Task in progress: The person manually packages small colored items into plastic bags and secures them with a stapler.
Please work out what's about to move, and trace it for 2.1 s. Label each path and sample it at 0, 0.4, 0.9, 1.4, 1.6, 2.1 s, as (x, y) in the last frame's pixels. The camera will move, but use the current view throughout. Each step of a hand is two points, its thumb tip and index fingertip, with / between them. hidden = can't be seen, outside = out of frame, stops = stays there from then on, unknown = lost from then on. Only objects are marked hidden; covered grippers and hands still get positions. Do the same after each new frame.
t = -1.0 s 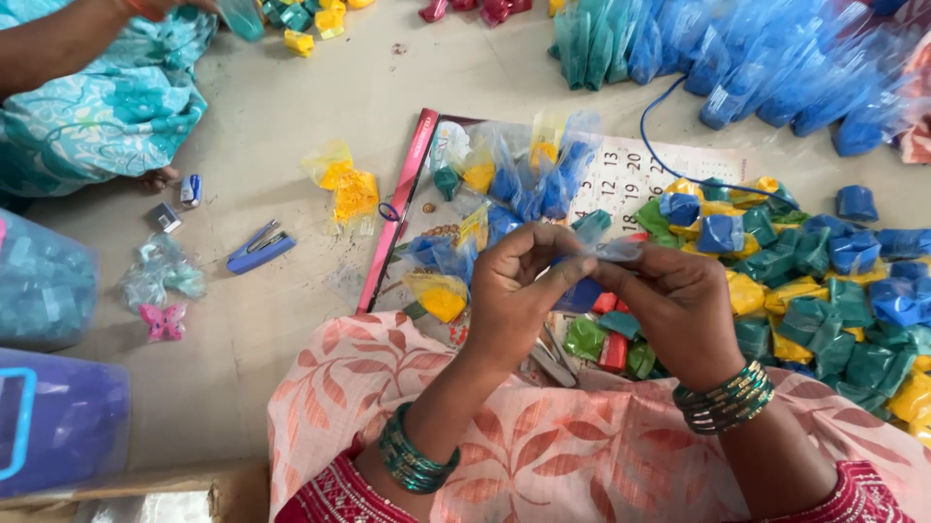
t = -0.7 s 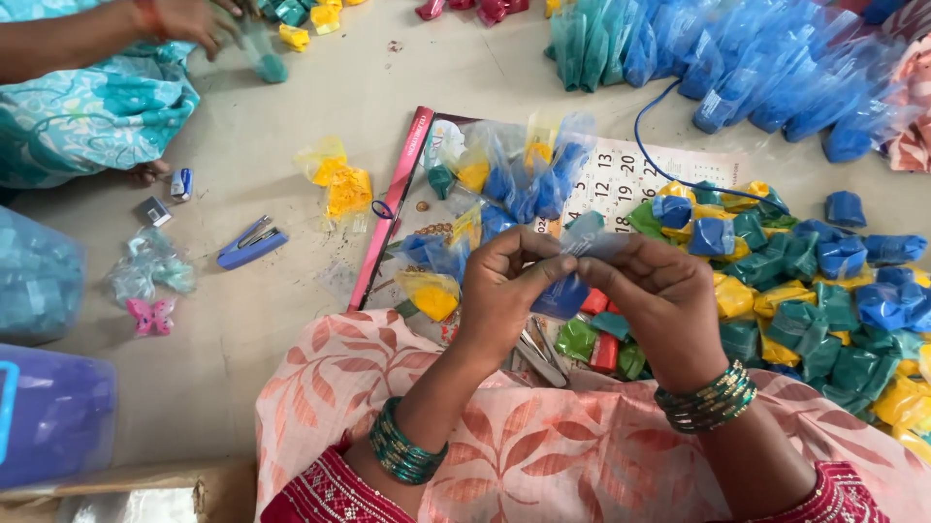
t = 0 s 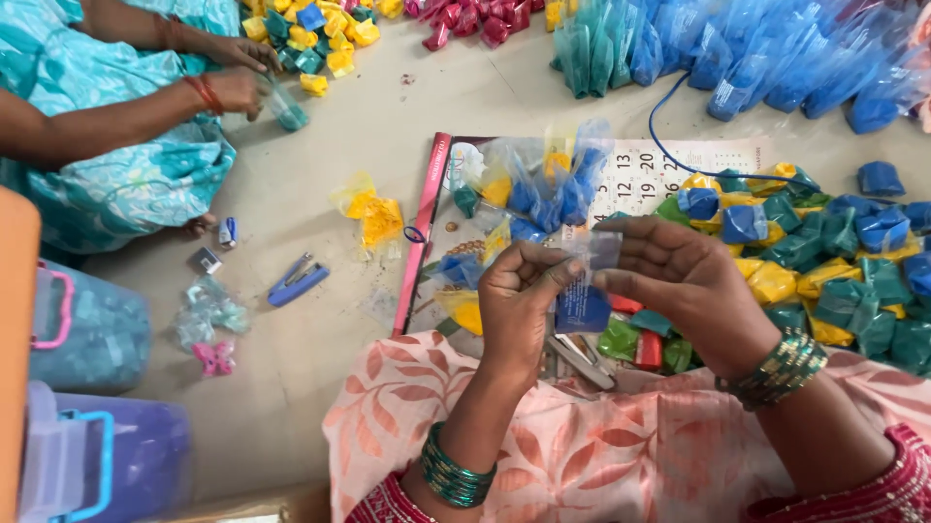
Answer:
small clear plastic bag with blue contents: (583, 293) (582, 298) (594, 258) (579, 270) stops
left hand: (574, 264)/(561, 263) (576, 271)/(577, 258) (541, 240)/(541, 229) (538, 240)/(540, 230) (540, 239)/(540, 229) (546, 249)/(549, 237)
right hand: (615, 275)/(602, 233) (605, 266)/(598, 253) (596, 254)/(599, 244) (591, 258)/(591, 251) (594, 259)/(590, 254) (589, 263)/(588, 261)

